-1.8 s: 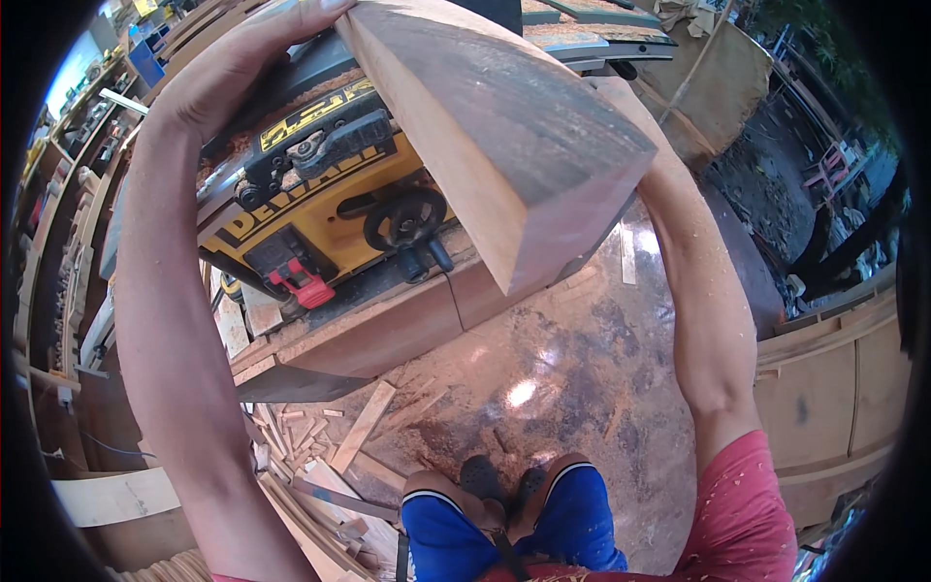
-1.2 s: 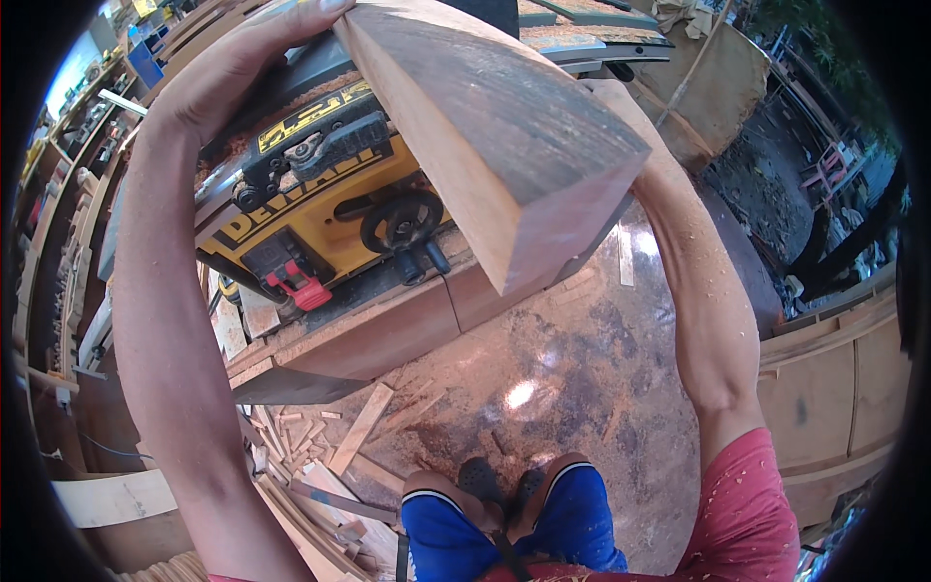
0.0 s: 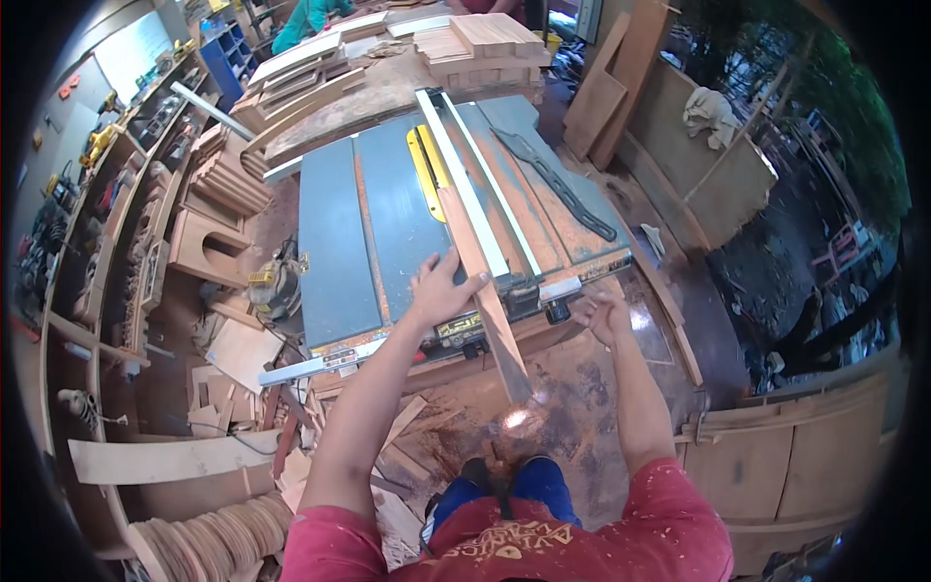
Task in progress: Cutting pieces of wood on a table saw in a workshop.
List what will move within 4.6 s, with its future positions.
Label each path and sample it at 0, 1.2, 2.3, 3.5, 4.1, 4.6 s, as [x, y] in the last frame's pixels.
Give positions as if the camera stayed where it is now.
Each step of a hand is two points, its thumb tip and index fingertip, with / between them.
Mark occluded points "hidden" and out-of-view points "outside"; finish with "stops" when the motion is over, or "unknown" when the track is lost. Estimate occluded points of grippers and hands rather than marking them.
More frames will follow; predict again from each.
long wooden board: [480, 284] [462, 301] [478, 338] [457, 337] [493, 310] [495, 308]
left hand: [486, 280]/[460, 245] [472, 305]/[442, 280] [395, 417]/[401, 402] [391, 433]/[390, 416] [401, 450]/[399, 431] [413, 457]/[408, 431]
right hand: [591, 292]/[577, 283] [589, 262]/[584, 257] [561, 401]/[507, 389] [482, 437]/[508, 408] [514, 405]/[544, 384] [525, 403]/[547, 381]

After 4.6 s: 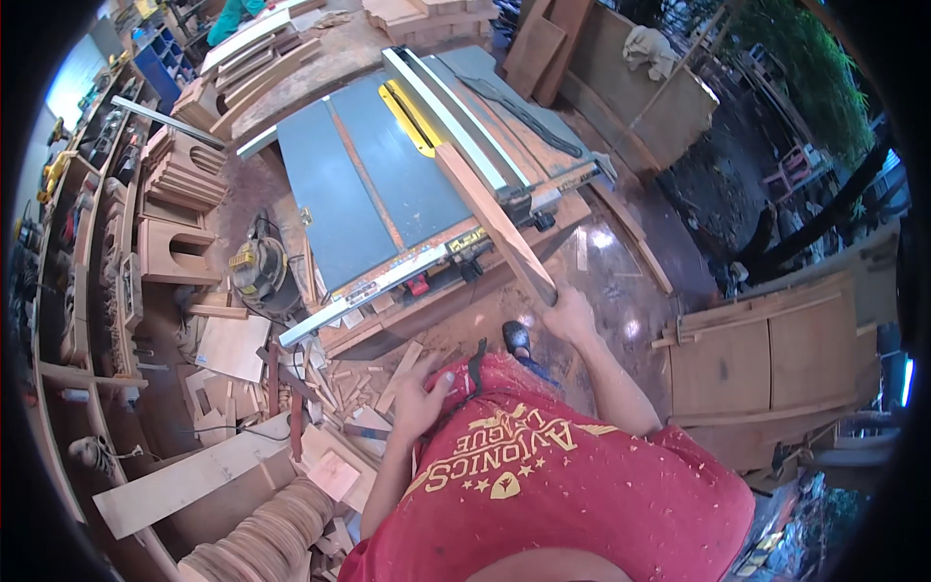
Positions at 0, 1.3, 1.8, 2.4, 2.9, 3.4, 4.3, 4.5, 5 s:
long wooden board: [495, 221] [503, 239] [503, 240] [484, 242] [488, 225] [485, 211] [482, 202] stops
left hand: [449, 371]/[437, 350] [439, 354]/[427, 332] [436, 355]/[423, 333] [439, 332]/[419, 308] [490, 231]/[462, 204] [482, 217]/[452, 188] [482, 207]/[452, 183] stops
right hand: [537, 298]/[549, 278] [553, 302]/[539, 287] [549, 307]/[539, 298] [529, 331]/[537, 306] [528, 315]/[538, 294] [526, 307]/[533, 278] [522, 293]/[530, 263] [522, 292]/[528, 257] [517, 279]/[522, 249]

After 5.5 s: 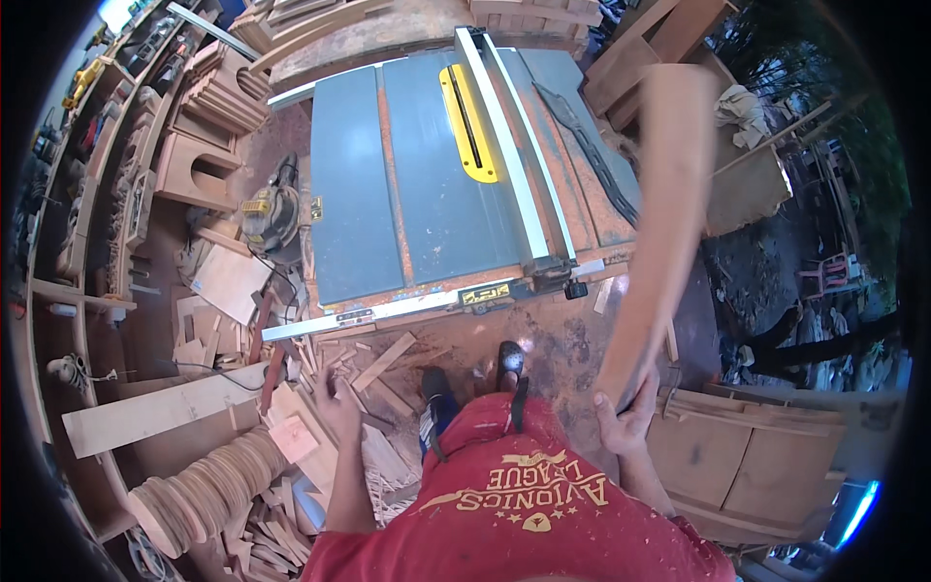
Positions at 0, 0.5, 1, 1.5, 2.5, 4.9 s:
long wooden board: [662, 240] [675, 190] [443, 341] [368, 474] [383, 466] [533, 327]
left hand: [341, 377]/[329, 365] [420, 476]/[407, 474] [456, 336]/[442, 318] [344, 466]/[349, 450] [363, 458]/[367, 441] unknown
right hand: [597, 389]/[633, 351] [629, 319]/[636, 291] [556, 378]/[538, 332] [608, 204]/[616, 182] [587, 214]/[590, 184] [550, 420]/[555, 397]

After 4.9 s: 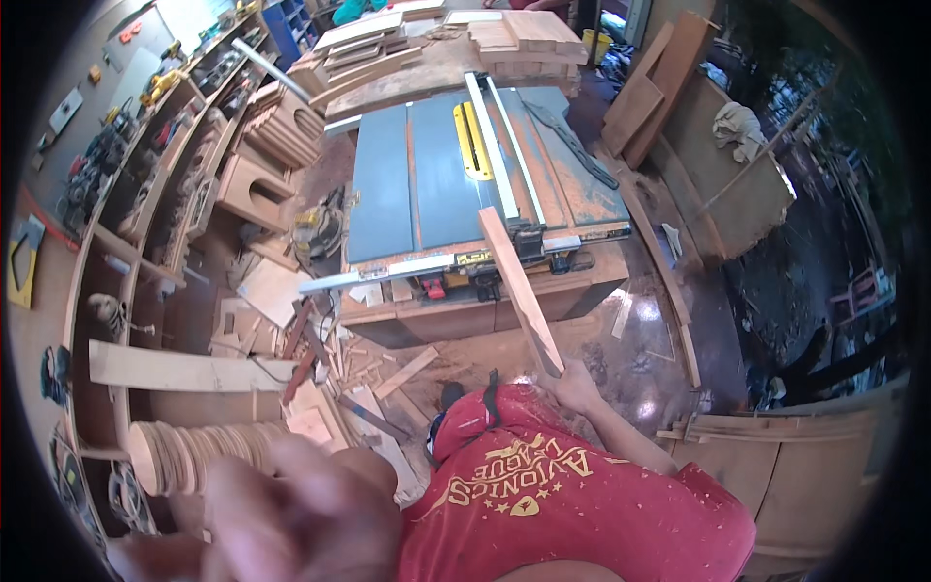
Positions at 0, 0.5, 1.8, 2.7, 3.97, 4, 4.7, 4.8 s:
long wooden board: [519, 288] [526, 287] [435, 195] [434, 193] [434, 235] [436, 235] [436, 232] [441, 230]
black plastic push stick: [570, 143] [570, 143] [570, 143] [570, 143] [570, 143] [572, 141] [572, 78] [575, 78]
right hand: [536, 378]/[544, 361] [550, 373]/[554, 339] [457, 251]/[473, 231] [454, 248]/[471, 231] [584, 199]/[592, 185] [597, 191]/[605, 177] [588, 101]/[592, 104] [592, 105]/[597, 107]

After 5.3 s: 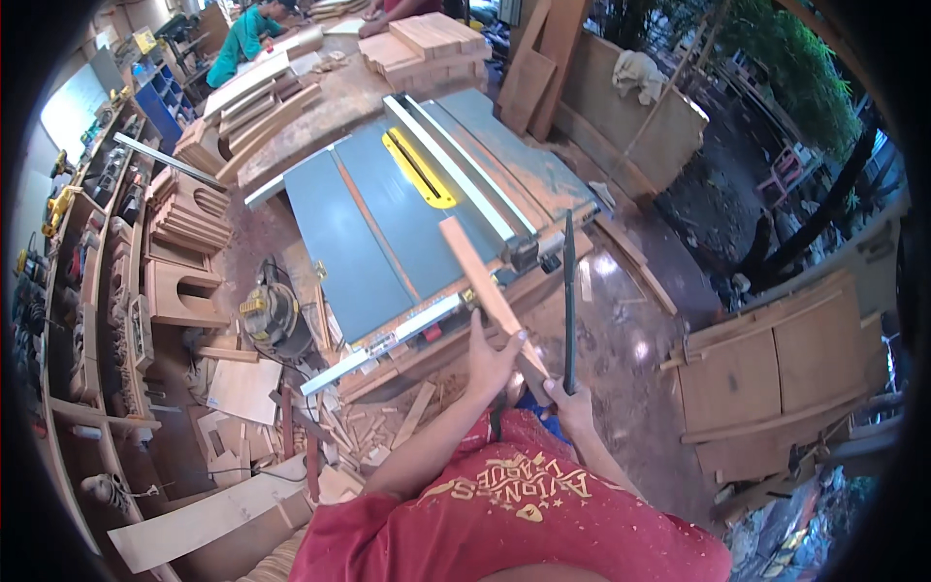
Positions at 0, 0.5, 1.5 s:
long wooden board: [495, 298] [533, 299] [525, 287]
black plastic push stick: [569, 298] [626, 318] [620, 318]
left hand: [523, 329]/[477, 308] [430, 327]/[443, 326] [397, 343]/[423, 327]
right hand: [546, 376]/[551, 384] [587, 367]/[592, 376] [585, 359]/[590, 369]

